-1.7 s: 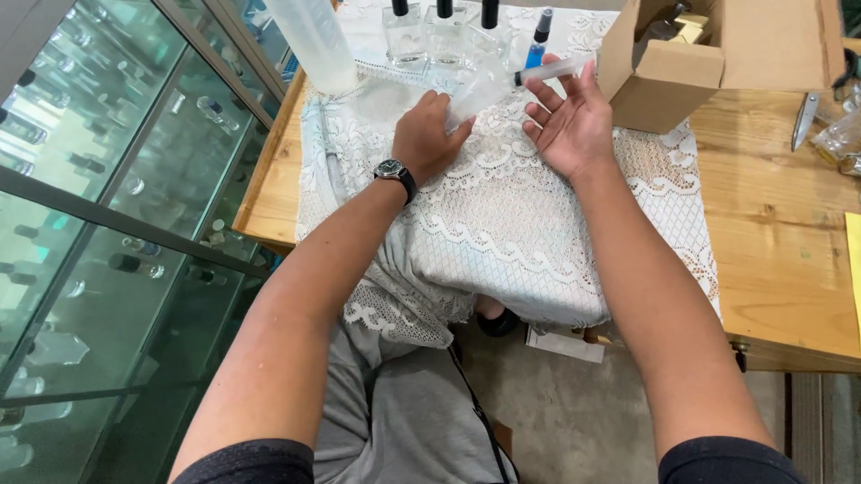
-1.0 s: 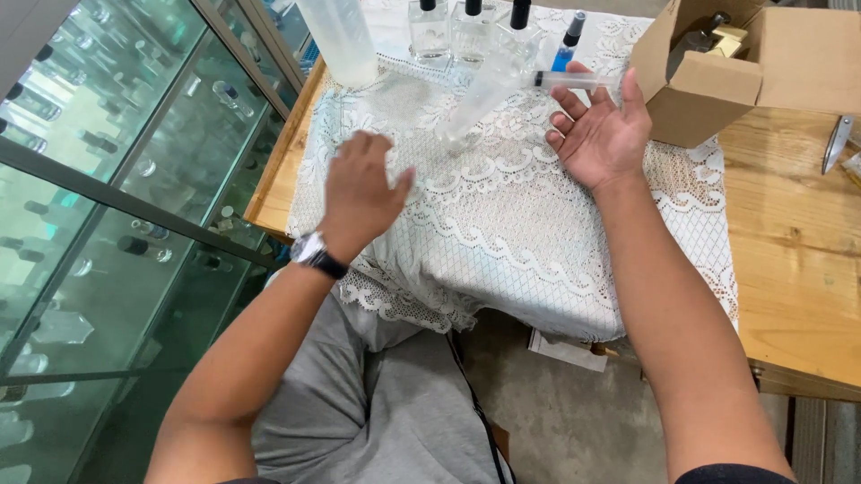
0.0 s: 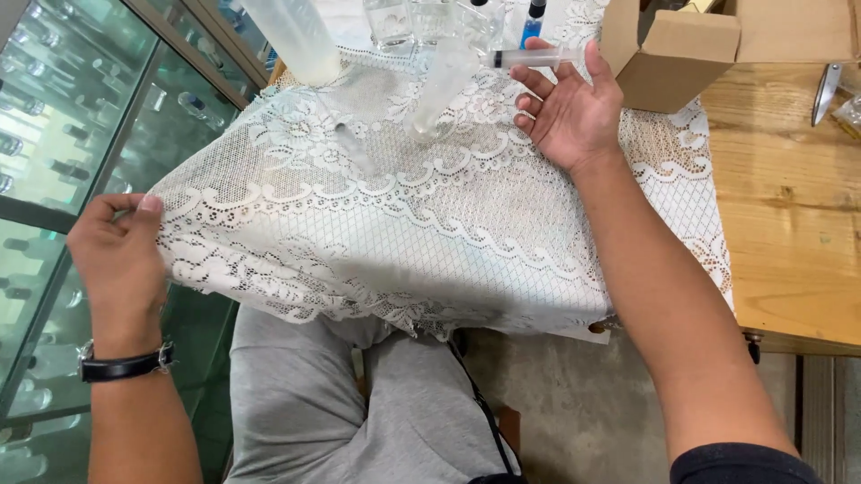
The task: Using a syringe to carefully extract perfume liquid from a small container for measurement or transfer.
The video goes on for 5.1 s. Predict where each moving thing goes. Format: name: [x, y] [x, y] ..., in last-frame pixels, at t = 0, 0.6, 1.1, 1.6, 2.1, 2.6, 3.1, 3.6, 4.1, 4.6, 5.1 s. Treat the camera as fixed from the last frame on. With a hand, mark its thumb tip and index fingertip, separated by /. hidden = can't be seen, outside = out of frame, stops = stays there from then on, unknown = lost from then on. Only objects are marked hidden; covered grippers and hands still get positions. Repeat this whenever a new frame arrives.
large clear plastic syringe: [538, 58] [537, 54] [536, 50] [530, 62] [539, 60] [543, 65] [546, 63] [548, 55] [574, 44] [552, 52] [532, 52]
translucent plastic measuring cup: [443, 83] [443, 83] [443, 83] [443, 83] [443, 83] [460, 89] [464, 93] [469, 96] stops
white lace tablecloth: [457, 181] [480, 183] [450, 201] [478, 191] [470, 184] stops
left hand: [156, 197]/[155, 205] [288, 300]/[287, 278] [162, 295]/[172, 270] [300, 277]/[282, 298] [427, 67]/[415, 55] [460, 114]/[448, 74] [463, 122]/[451, 78] [465, 122]/[456, 81] [470, 129]/[462, 91] stops
right hand: [590, 45]/[527, 47] [589, 43]/[527, 43] [588, 44]/[538, 53] [576, 49]/[520, 49] [592, 45]/[535, 48] [595, 58]/[540, 49] [589, 55]/[540, 50] [589, 42]/[538, 46] [622, 32]/[551, 37] [623, 28]/[532, 47] [583, 46]/[549, 41]

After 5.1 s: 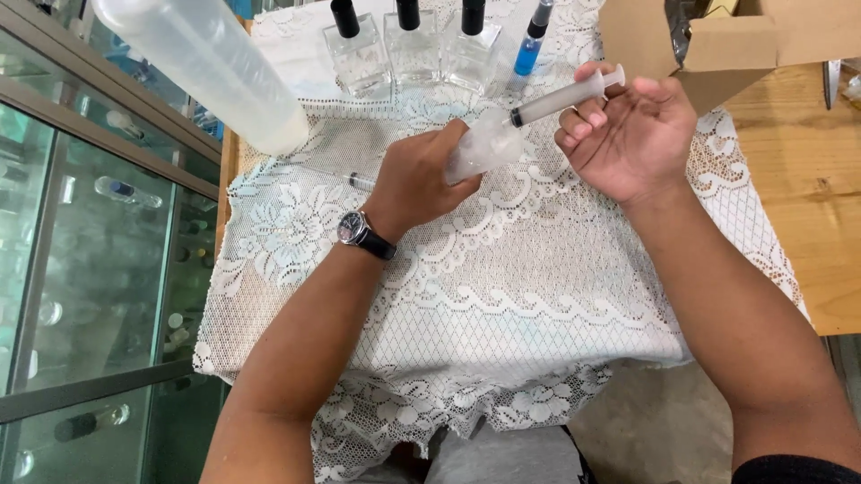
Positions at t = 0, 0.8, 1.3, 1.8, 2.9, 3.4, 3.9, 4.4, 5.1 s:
large clear plastic syringe: [565, 97] [593, 88] [593, 89] [579, 105] [543, 110] [534, 101] [558, 115] [578, 109] [555, 137]
translucent plastic measuring cup: [483, 147] [487, 149] [488, 147] [489, 145] [471, 128] [472, 124] [483, 125] [441, 96] [491, 143]
left hand: [485, 178]/[468, 139] [486, 180]/[471, 139] [486, 181]/[469, 138] [486, 178]/[471, 142] [478, 154]/[452, 125] [478, 153]/[451, 125] [481, 164]/[457, 129] [445, 130]/[419, 103] [479, 166]/[474, 131]
right hand: [630, 85]/[587, 84] [650, 74]/[592, 68] [671, 70]/[586, 74] [649, 63]/[591, 85] [589, 100]/[591, 93] [546, 129]/[533, 122] [579, 115]/[552, 93] [564, 105]/[568, 90] [541, 142]/[542, 114]

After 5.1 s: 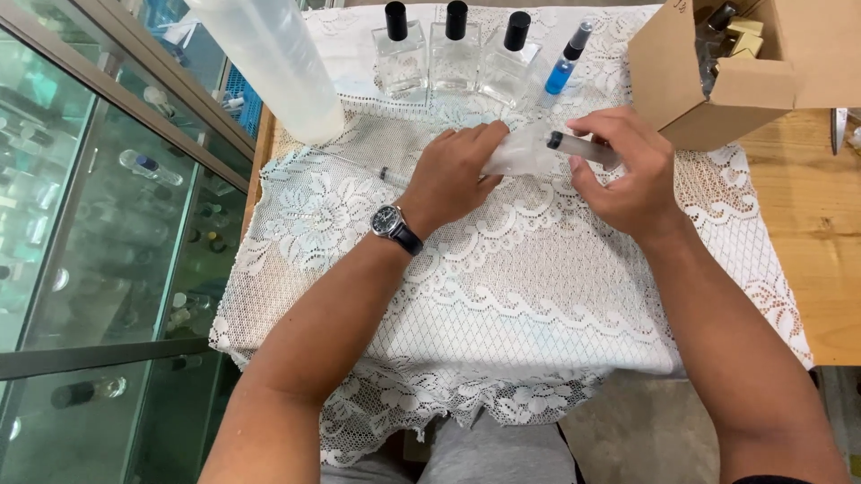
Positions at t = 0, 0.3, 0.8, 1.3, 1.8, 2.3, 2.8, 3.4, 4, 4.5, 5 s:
large clear plastic syringe: [587, 149] [580, 129] [575, 113] [562, 113] [562, 118] [563, 128] [562, 125] [622, 137] [603, 140] [604, 119] [621, 114]
translucent plastic measuring cup: [521, 151] [505, 132] [503, 127] [494, 117] [491, 117] [490, 117] [480, 107] [513, 147] [514, 147] [518, 149] [519, 153]
left hand: [505, 171]/[506, 138] [497, 154]/[485, 132] [496, 148]/[485, 132] [491, 144]/[476, 118] [491, 143]/[475, 119] [489, 143]/[473, 123] [488, 133]/[465, 123] [510, 175]/[499, 137] [510, 174]/[500, 141] [510, 177]/[500, 140] [509, 181]/[505, 144]
right hand: [572, 153]/[576, 126] [580, 127]/[602, 117] [598, 106]/[616, 106] [586, 120]/[597, 109] [589, 135]/[595, 110] [599, 156]/[595, 124] [609, 178]/[584, 125] [767, 128]/[592, 119] [688, 134]/[619, 141] [651, 119]/[621, 103] [682, 106]/[624, 98]

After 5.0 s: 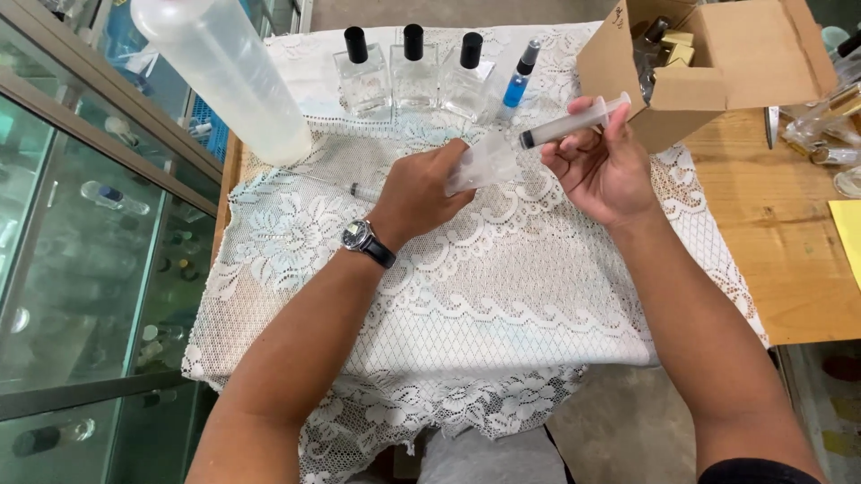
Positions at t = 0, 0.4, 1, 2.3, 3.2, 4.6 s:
large clear plastic syringe: [573, 122] [556, 154] [596, 113] [565, 125] [596, 124] [574, 125]
left hand: [476, 190]/[469, 155] [476, 191]/[467, 153] [477, 192]/[467, 156] [478, 194]/[469, 159] [478, 193]/[469, 165] [456, 167]/[446, 193]
right hand: [626, 112]/[575, 107] [646, 108]/[558, 145] [644, 102]/[589, 105] [622, 122]/[582, 108] [656, 101]/[591, 115] [615, 114]/[579, 112]

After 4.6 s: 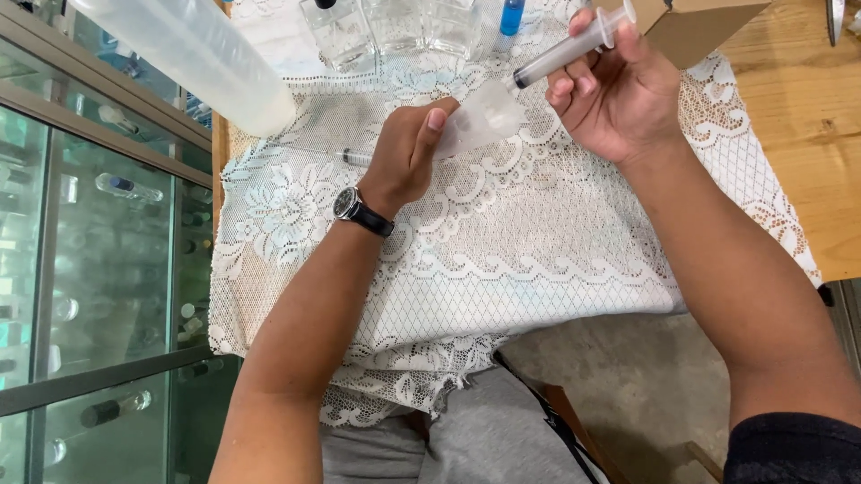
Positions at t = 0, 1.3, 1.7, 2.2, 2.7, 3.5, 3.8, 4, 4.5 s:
large clear plastic syringe: [572, 48] [600, 56] [585, 52] [574, 73] [561, 68] [556, 50] [557, 50] [564, 50] [568, 46]
left hand: [436, 118]/[435, 149] [447, 118]/[438, 149] [448, 116]/[445, 147] [450, 116]/[441, 148] [494, 161]/[462, 144] [485, 144]/[459, 130] stops
right hand: [621, 27]/[577, 31] [685, 25]/[584, 56] [695, 16]/[570, 52] [647, 20]/[572, 60] [626, 19]/[579, 41] [616, 15]/[563, 22] [614, 16]/[561, 25] [615, 16]/[564, 26] [633, 12]/[569, 29]

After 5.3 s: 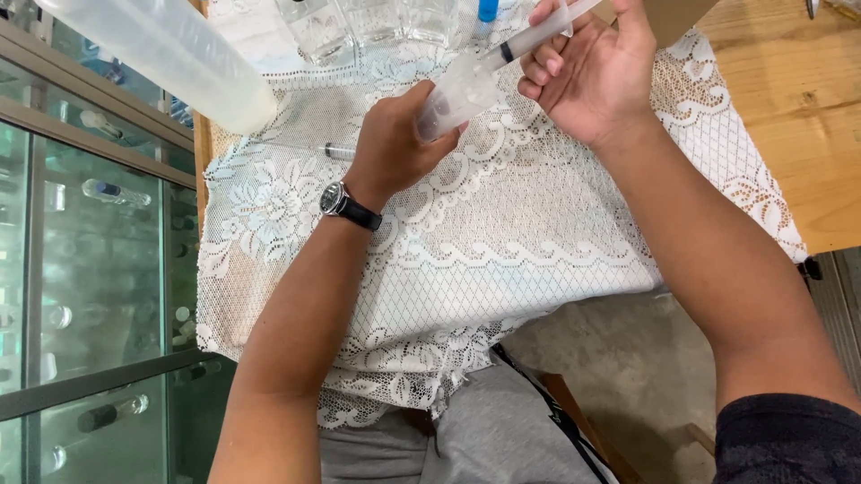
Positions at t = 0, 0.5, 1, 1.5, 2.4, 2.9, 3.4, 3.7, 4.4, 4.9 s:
large clear plastic syringe: [535, 36] [534, 35] [529, 35] [533, 41] [529, 44] [558, 46] [570, 49] [577, 55] [569, 61] [552, 53]
translucent plastic measuring cup: [456, 97] [457, 93] [456, 95] [458, 99] [460, 98] [470, 106] [483, 119] stops
left hand: [466, 131]/[439, 117] [465, 129]/[440, 117] [464, 130]/[440, 114] [466, 130]/[438, 116] [466, 133]/[446, 109] [467, 141]/[450, 113] [478, 152]/[463, 120] [477, 151]/[461, 121] [479, 148]/[462, 121] [489, 151]/[468, 116]
right hand: outside/[537, 17] outside/[535, 13] [580, 0]/[536, 9] [587, 2]/[536, 15] [573, 4]/[559, 33] outside/[585, 12] outside/[604, 36] outside/[610, 47] outside/[604, 62] outside/[592, 34]

